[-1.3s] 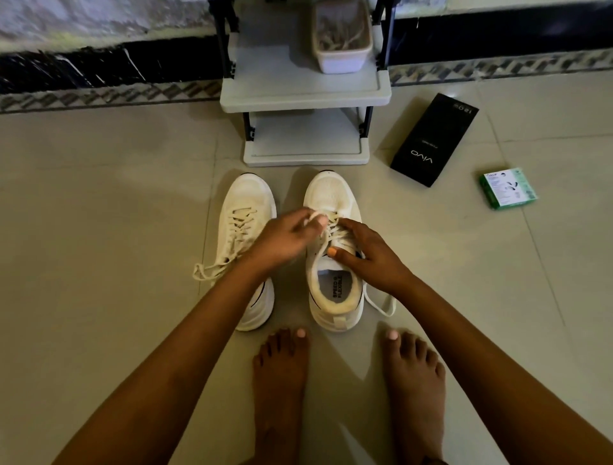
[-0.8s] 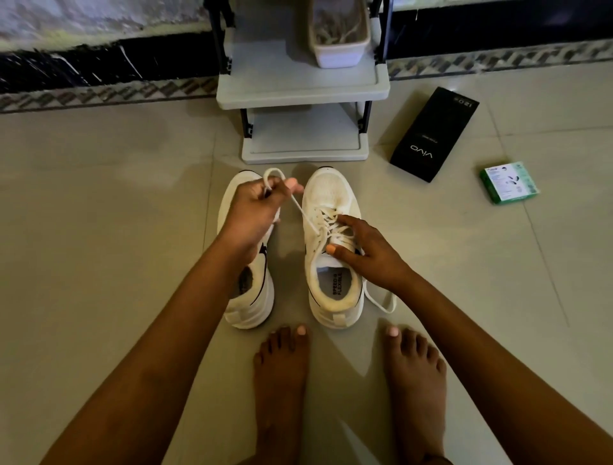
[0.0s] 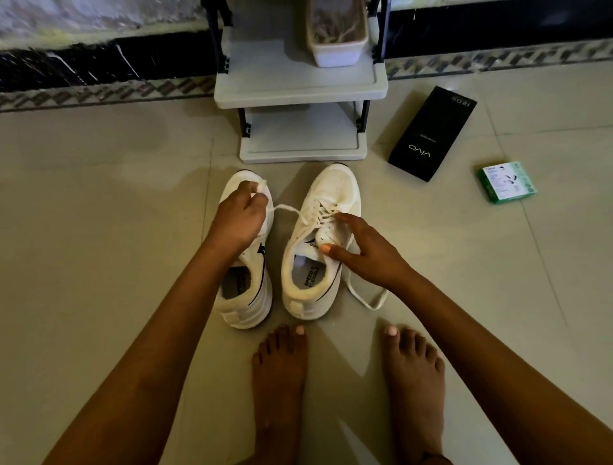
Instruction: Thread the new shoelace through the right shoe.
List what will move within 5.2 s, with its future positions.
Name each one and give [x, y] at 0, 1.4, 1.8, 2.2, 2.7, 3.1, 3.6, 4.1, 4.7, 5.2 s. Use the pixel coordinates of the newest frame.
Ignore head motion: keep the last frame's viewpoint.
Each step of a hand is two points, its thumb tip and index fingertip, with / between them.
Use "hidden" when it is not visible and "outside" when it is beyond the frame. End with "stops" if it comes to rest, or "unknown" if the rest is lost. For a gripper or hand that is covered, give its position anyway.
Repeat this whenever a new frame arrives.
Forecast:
white shoelace: [310, 221] [342, 237] [341, 238] [341, 238] [342, 232] [339, 232] [349, 227] [341, 229] [339, 234] [339, 236]
left hand: [260, 188]/[264, 187] [329, 234]/[337, 232] [331, 237]/[333, 228] [330, 237]/[331, 237] [335, 250]/[329, 220] [337, 253]/[325, 224] stops
right hand: [323, 244]/[334, 211] [343, 240]/[343, 237] [342, 243]/[339, 237] [347, 238]/[339, 236] [354, 224]/[349, 227] [357, 211]/[354, 216] [373, 170]/[365, 186] [345, 211]/[341, 222] [344, 240]/[353, 250] [347, 234]/[352, 236]

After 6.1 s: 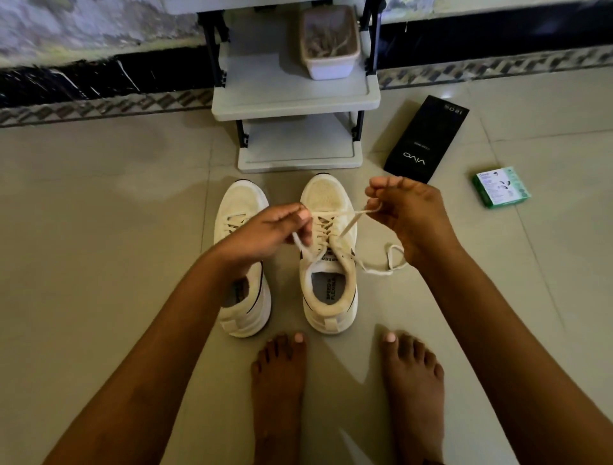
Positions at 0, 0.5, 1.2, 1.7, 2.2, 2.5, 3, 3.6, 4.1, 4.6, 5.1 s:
white shoelace: [343, 229] [340, 237] [324, 233] [320, 242] [320, 239] [320, 238] [311, 239] [305, 238] [310, 243] stops
left hand: [307, 210]/[314, 235] [283, 225]/[291, 225] [321, 223]/[323, 215] [316, 249]/[317, 243] [308, 249]/[316, 243] [312, 244]/[317, 244] [269, 178]/[279, 186] [250, 174]/[262, 182] [302, 225]/[304, 241] [290, 228]/[297, 236] [288, 235]/[297, 241]
right hand: [378, 190]/[369, 182] [392, 218]/[381, 217] [323, 230]/[324, 224] [325, 250]/[323, 248] [316, 248]/[319, 256] [320, 251]/[318, 259] [321, 259]/[321, 232] [323, 256]/[327, 229] [325, 254]/[329, 229] [335, 246]/[340, 249] [334, 242]/[349, 229]

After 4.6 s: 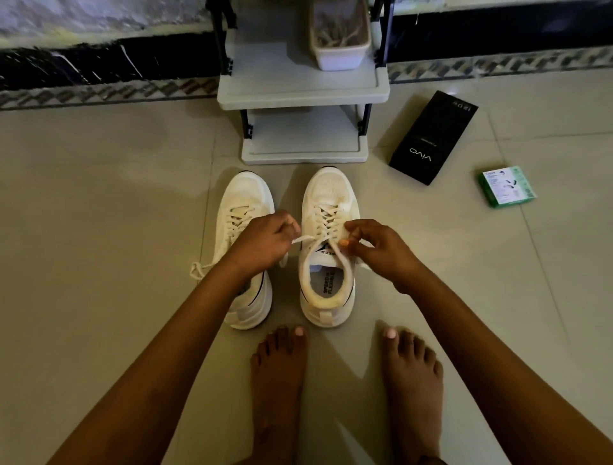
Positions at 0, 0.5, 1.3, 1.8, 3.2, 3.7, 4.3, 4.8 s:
white shoelace: [320, 236] [319, 236] [343, 245] [342, 245] [335, 231] [350, 240] [359, 246] [342, 237]
left hand: [295, 221]/[301, 230] [292, 228]/[301, 234] [337, 248]/[334, 247] [337, 243]/[336, 244] [321, 268]/[328, 220] [321, 266]/[327, 221] [331, 264]/[332, 221] [329, 260]/[331, 217]
right hand: [339, 241]/[344, 243] [338, 236]/[354, 223] [342, 255]/[342, 248] [346, 255]/[341, 244] [345, 234]/[345, 234] [402, 150]/[402, 165] [366, 238]/[374, 260] [340, 229]/[348, 240]

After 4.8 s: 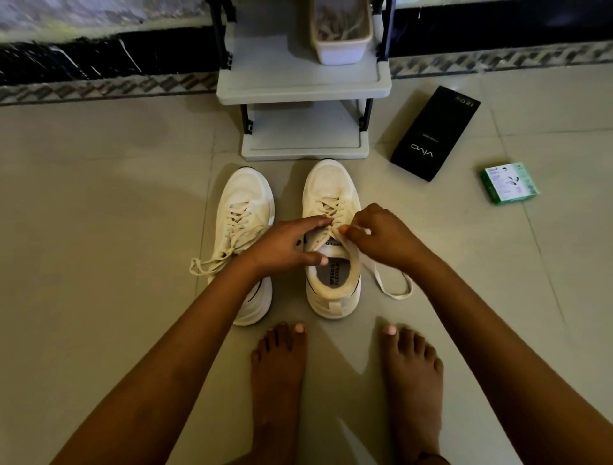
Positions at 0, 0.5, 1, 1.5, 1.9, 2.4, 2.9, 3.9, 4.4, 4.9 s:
white shoelace: [343, 233] [353, 220] [343, 232] [350, 230] [337, 240] [330, 234] [326, 233] [327, 229] [319, 224] [323, 227]
left hand: [329, 256]/[332, 213] [355, 230]/[370, 218] [310, 215]/[323, 222] [331, 242]/[346, 237] [316, 235]/[328, 234] [324, 246]/[319, 225] [317, 249]/[317, 235] [316, 239]/[325, 234] [292, 188]/[301, 195] [300, 220]/[306, 229]
right hand: [340, 225]/[349, 236] [369, 151]/[358, 143] [392, 204]/[381, 189] [379, 193]/[372, 184] [376, 228]/[381, 218] [330, 242]/[328, 236] [328, 240]/[329, 246] [327, 244]/[336, 226] [335, 254]/[339, 222] [333, 252]/[338, 218]

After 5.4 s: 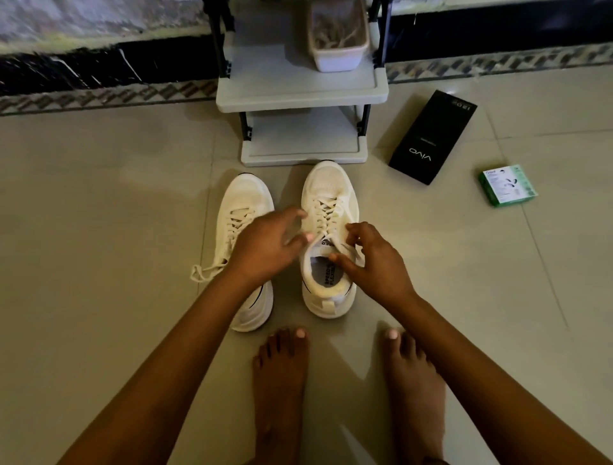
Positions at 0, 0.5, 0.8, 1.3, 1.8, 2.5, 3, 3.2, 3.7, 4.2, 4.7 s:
white shoelace: [326, 228] [314, 231] [321, 236] [309, 241] [295, 210] [331, 253] [326, 246] [327, 245] [319, 214] [305, 197] [306, 188]
left hand: [312, 228]/[307, 210] [292, 230]/[292, 230] [312, 241]/[304, 232] [278, 188]/[292, 195] [296, 40]/[307, 39] [307, 208]/[316, 205] [309, 222]/[319, 217] [312, 221]/[322, 216] [292, 53]/[286, 45] [299, 10]/outside [299, 6]/outside
right hand: [330, 252]/[347, 238] [334, 247]/[341, 250] [343, 240]/[349, 252] [380, 194]/[368, 222] [384, 10]/[367, 37] [371, 281]/[365, 272] [362, 309]/[358, 301] [364, 280]/[362, 279] [362, 53]/[355, 73] [313, 21]/[316, 31] [306, 23]/[306, 34]

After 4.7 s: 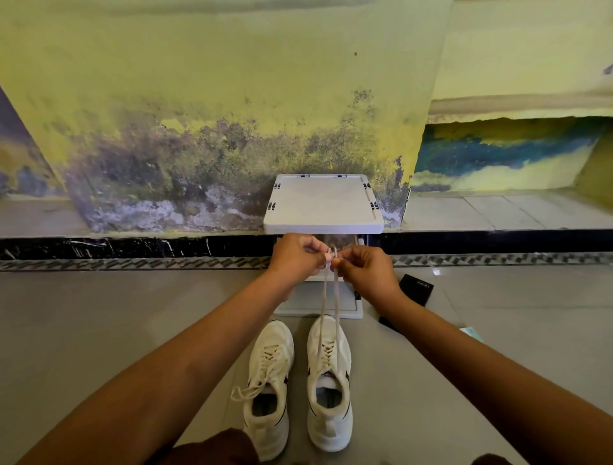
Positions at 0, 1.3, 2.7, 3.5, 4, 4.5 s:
white shoelace: [329, 321] [329, 324] [330, 330] [336, 328] [337, 322] [326, 360]
left hand: [330, 255]/[330, 252] [332, 300]/[338, 297] [327, 318]/[334, 321] [331, 320]/[351, 305] [316, 290]/[323, 293] [294, 321]/[289, 327]
right hand: [331, 259]/[331, 263] [336, 299]/[338, 301] [337, 304]/[341, 306] [344, 313]/[337, 315] [348, 304]/[341, 305] [353, 350]/[360, 350]

